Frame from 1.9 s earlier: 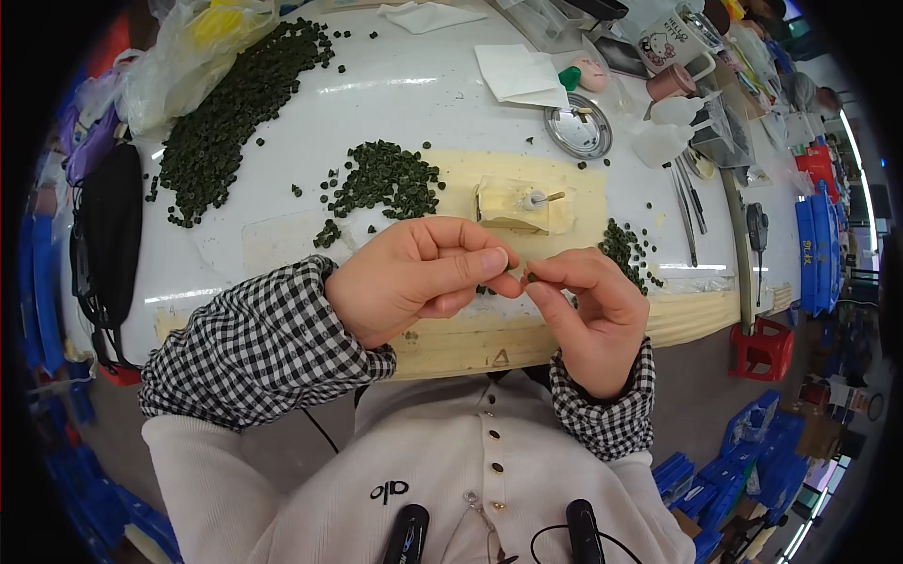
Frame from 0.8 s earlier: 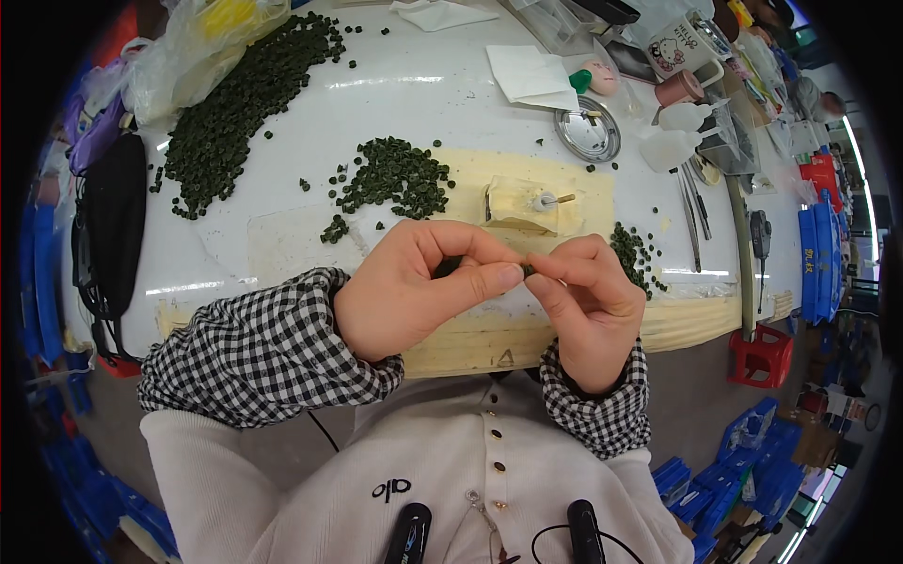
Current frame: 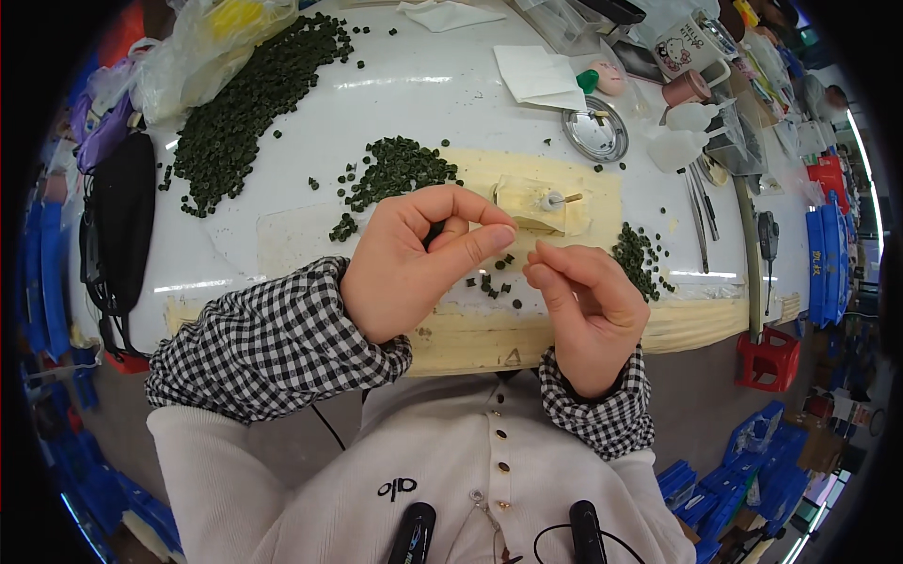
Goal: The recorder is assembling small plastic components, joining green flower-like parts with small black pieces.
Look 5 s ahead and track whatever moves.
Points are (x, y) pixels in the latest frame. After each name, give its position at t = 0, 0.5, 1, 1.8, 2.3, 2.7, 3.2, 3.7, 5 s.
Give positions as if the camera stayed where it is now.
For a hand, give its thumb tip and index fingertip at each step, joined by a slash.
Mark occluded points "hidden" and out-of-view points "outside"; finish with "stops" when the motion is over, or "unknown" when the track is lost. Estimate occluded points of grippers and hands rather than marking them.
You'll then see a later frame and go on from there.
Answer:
small dark green flower-like part: (516, 303) (516, 303) (540, 287) (567, 293) (569, 295) (531, 288) (526, 270) (531, 266) (534, 275)
tiny dark plastic piece: (499, 264) (499, 264) (499, 264) (499, 264) (499, 264) (520, 258) (520, 266) (526, 264) hidden
left hand: (500, 239)/(502, 234) (485, 209)/(487, 210) (491, 222)/(492, 222) (487, 265)/(488, 243) (483, 258)/(485, 242) (507, 263)/(510, 256) (505, 247)/(511, 271) (513, 268)/(522, 264) (475, 250)/(472, 243)
right hand: (536, 277)/(541, 249) (541, 311)/(547, 294) (545, 302)/(546, 280) (576, 289)/(554, 286) (579, 281)/(560, 294) (539, 298)/(549, 282) (530, 282)/(536, 253) (538, 278)/(544, 252) (534, 291)/(534, 268)

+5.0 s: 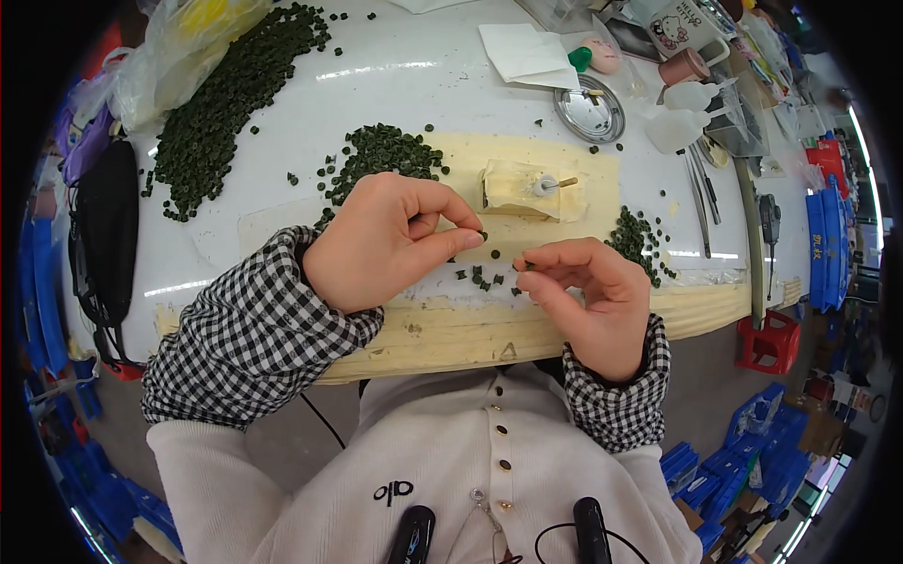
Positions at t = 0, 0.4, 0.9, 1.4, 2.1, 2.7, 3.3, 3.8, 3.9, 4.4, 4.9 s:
tiny dark plastic piece: (484, 235) (474, 238) (492, 251) (513, 266) (500, 243) hidden hidden hidden hidden hidden hidden
left hand: (466, 240)/(462, 232) (459, 246)/(460, 229) (500, 274)/(508, 272) (496, 262)/(511, 261) (492, 260)/(497, 240) (500, 251)/(508, 267) (505, 258)/(503, 275) (513, 267)/(506, 282) (506, 264)/(501, 276) (516, 271)/(523, 274) (505, 272)/(506, 267)

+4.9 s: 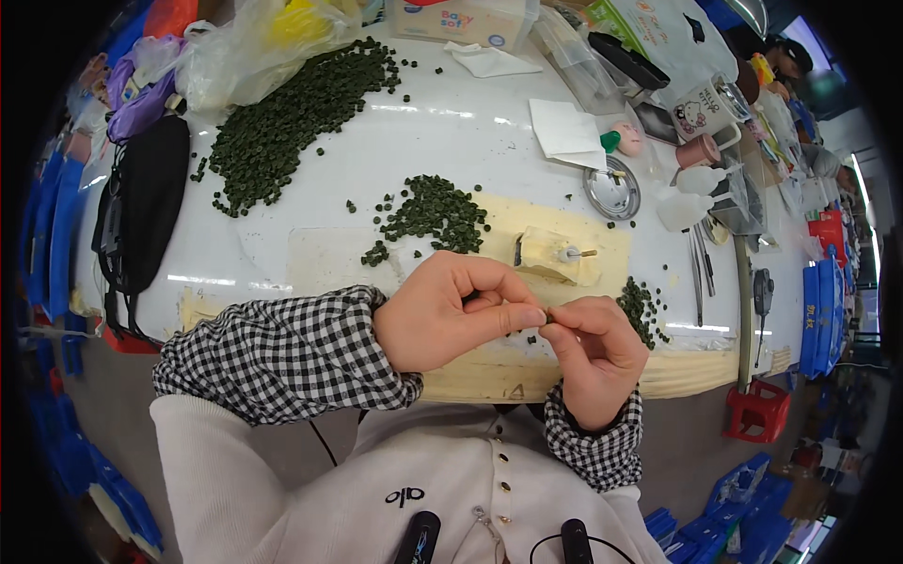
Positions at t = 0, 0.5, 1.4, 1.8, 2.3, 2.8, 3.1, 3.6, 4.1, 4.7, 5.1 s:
thin glue needle with wooden handle: (586, 254) (586, 254) (586, 254) (586, 254) (586, 254) (586, 252) (611, 300) (585, 307) (585, 307) (576, 252) (588, 248)
small dark green flower-like part: (549, 319) (543, 307) (543, 308) (539, 313) (539, 299) (536, 291) (537, 296) (538, 302) (537, 302) (535, 296) (528, 278)
left hand: (531, 321)/(530, 318) (521, 315)/(530, 300) (515, 311)/(531, 299) (518, 322)/(526, 308) (512, 312)/(522, 294) (508, 305)/(521, 287) (512, 305)/(527, 285) (513, 309)/(532, 291) (511, 311)/(530, 291) (510, 304)/(525, 285) (515, 284)/(520, 275)
right hand: (542, 331)/(555, 314) (542, 329)/(553, 299) (544, 324)/(552, 307) (546, 324)/(555, 312) (569, 313)/(584, 298) (594, 266)/(602, 251) (619, 303)/(633, 294) (586, 306)/(596, 294) (597, 308)/(601, 296) (584, 257)/(598, 251) (590, 261)/(605, 247)

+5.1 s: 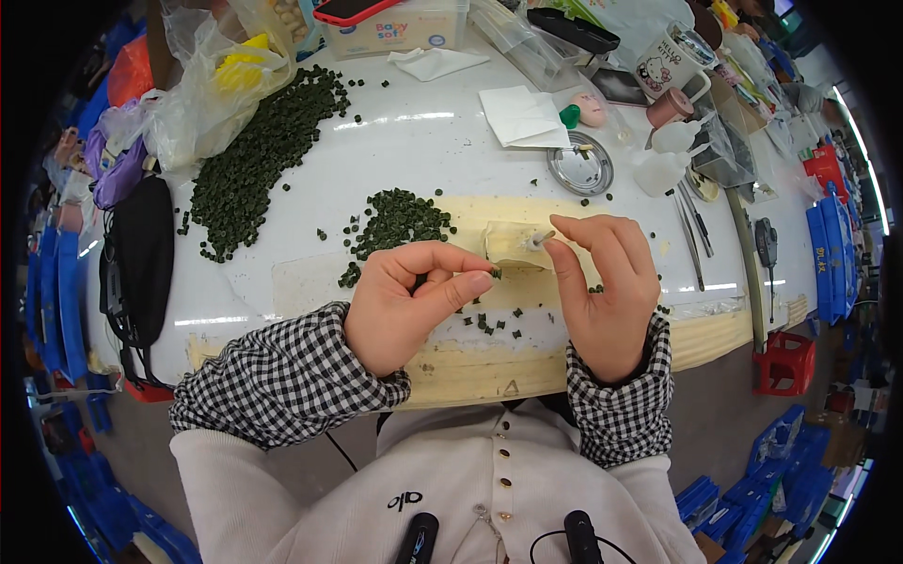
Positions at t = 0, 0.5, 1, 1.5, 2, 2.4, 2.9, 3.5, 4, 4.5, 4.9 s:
small dark green flower-like part: (495, 274) (502, 277) (505, 283) (506, 287) (508, 290) (509, 289) (499, 292) hidden hidden hidden hidden
small dark green flower-like part: hidden hidden hidden hidden hidden hidden hidden hidden (612, 265) (554, 303) (549, 312)
left hand: (482, 282)/(489, 272) (478, 288)/(487, 269) (474, 296)/(497, 274) (479, 300)/(500, 279) (480, 304)/(500, 281) (480, 302)/(500, 279) (474, 302)/(491, 285) (478, 322)/(482, 310) (481, 278)/(506, 285) (484, 293)/(515, 286) (485, 301)/(503, 288)
right hand: (558, 245)/(569, 227) (524, 314)/(513, 280) (526, 318)/(516, 283) (527, 319)/(515, 286) (530, 320)/(517, 286) (531, 319)/(519, 285) (523, 324)/(513, 288) (615, 261)/(619, 252) (622, 275)/(627, 264) (554, 315)/(554, 294) (548, 327)/(548, 305)

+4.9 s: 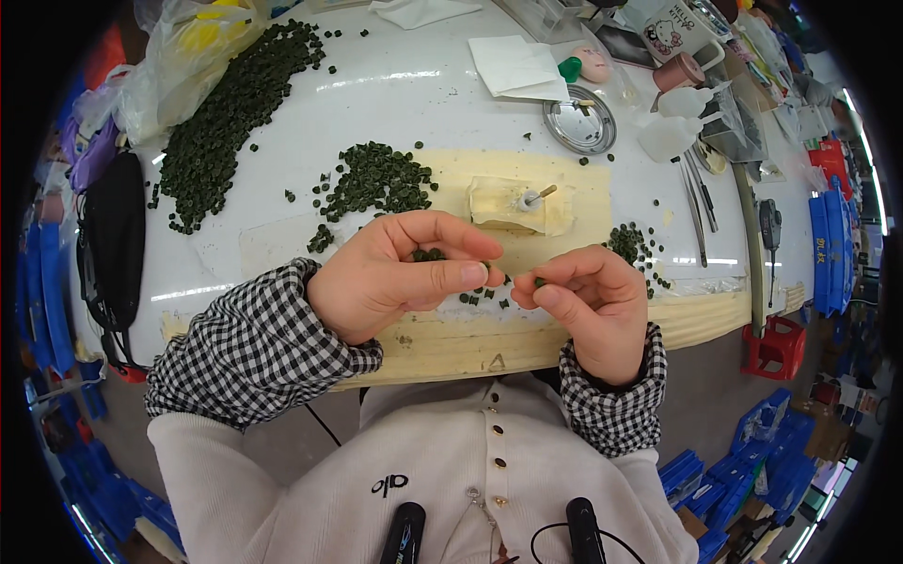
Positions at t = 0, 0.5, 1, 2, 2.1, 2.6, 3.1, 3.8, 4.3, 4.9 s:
thin glue needle with wooden handle: (546, 192) (546, 192) (546, 192) (546, 192) (546, 192) (546, 192) (546, 192) (546, 192) (546, 192) (593, 226)
small dark green flower-like part: (540, 282) (529, 276) (497, 280) (493, 280) (494, 278) (499, 270) (485, 261) (490, 254) stops
left hand: (467, 267)/(489, 253) (466, 257)/(493, 255) (477, 267)/(486, 285) (483, 272)/(484, 291) (483, 273)/(486, 283) (476, 282)/(489, 269) (466, 277)/(478, 253) (466, 272)/(480, 247) (462, 271)/(475, 244) (462, 271)/(473, 249)
right hand: (539, 299)/(540, 274) (523, 295)/(529, 267) (506, 293)/(505, 267) (501, 294)/(502, 269) (504, 292)/(505, 267) (506, 292)/(510, 264) (502, 297)/(489, 260) (505, 290)/(497, 249) (551, 256)/(560, 215) (594, 226)/(610, 209)

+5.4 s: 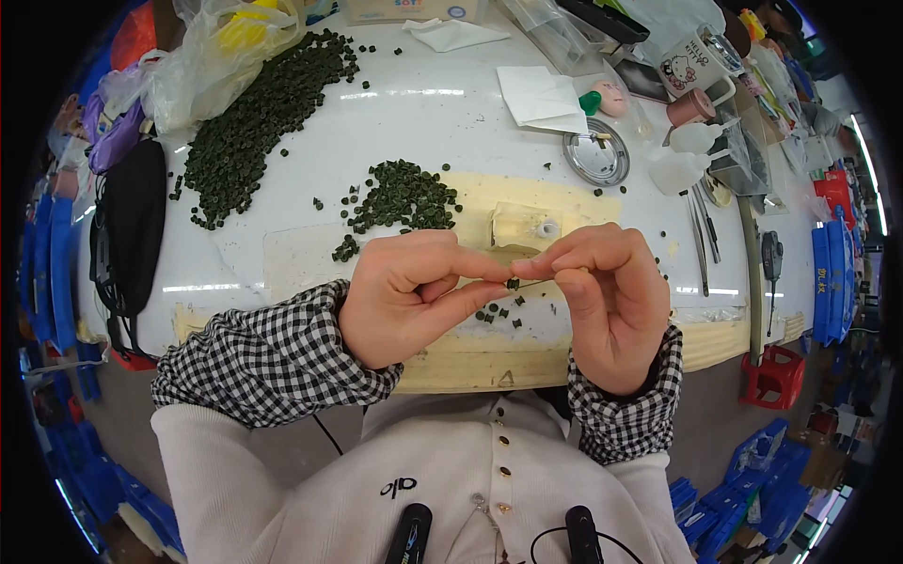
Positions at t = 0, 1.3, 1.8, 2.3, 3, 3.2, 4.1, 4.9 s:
thin glue needle with wooden handle: (552, 279) (559, 216) stops
small dark green flower-like part: (512, 283) (508, 264) (505, 269) (508, 266) (507, 271) hidden hidden hidden
left hand: (486, 296)/(505, 273) (478, 279)/(494, 257) (478, 279)/(498, 262) (480, 279)/(496, 257) (481, 282)/(497, 265) (490, 306)/(493, 289) (490, 269)/(512, 281) (482, 277)/(504, 268)
right hand: (562, 274)/(562, 262) (532, 305)/(527, 260) (522, 305)/(514, 266) (524, 306)/(518, 263) (530, 306)/(525, 266) (622, 280)/(628, 264) (599, 292)/(606, 288) (540, 310)/(540, 284)

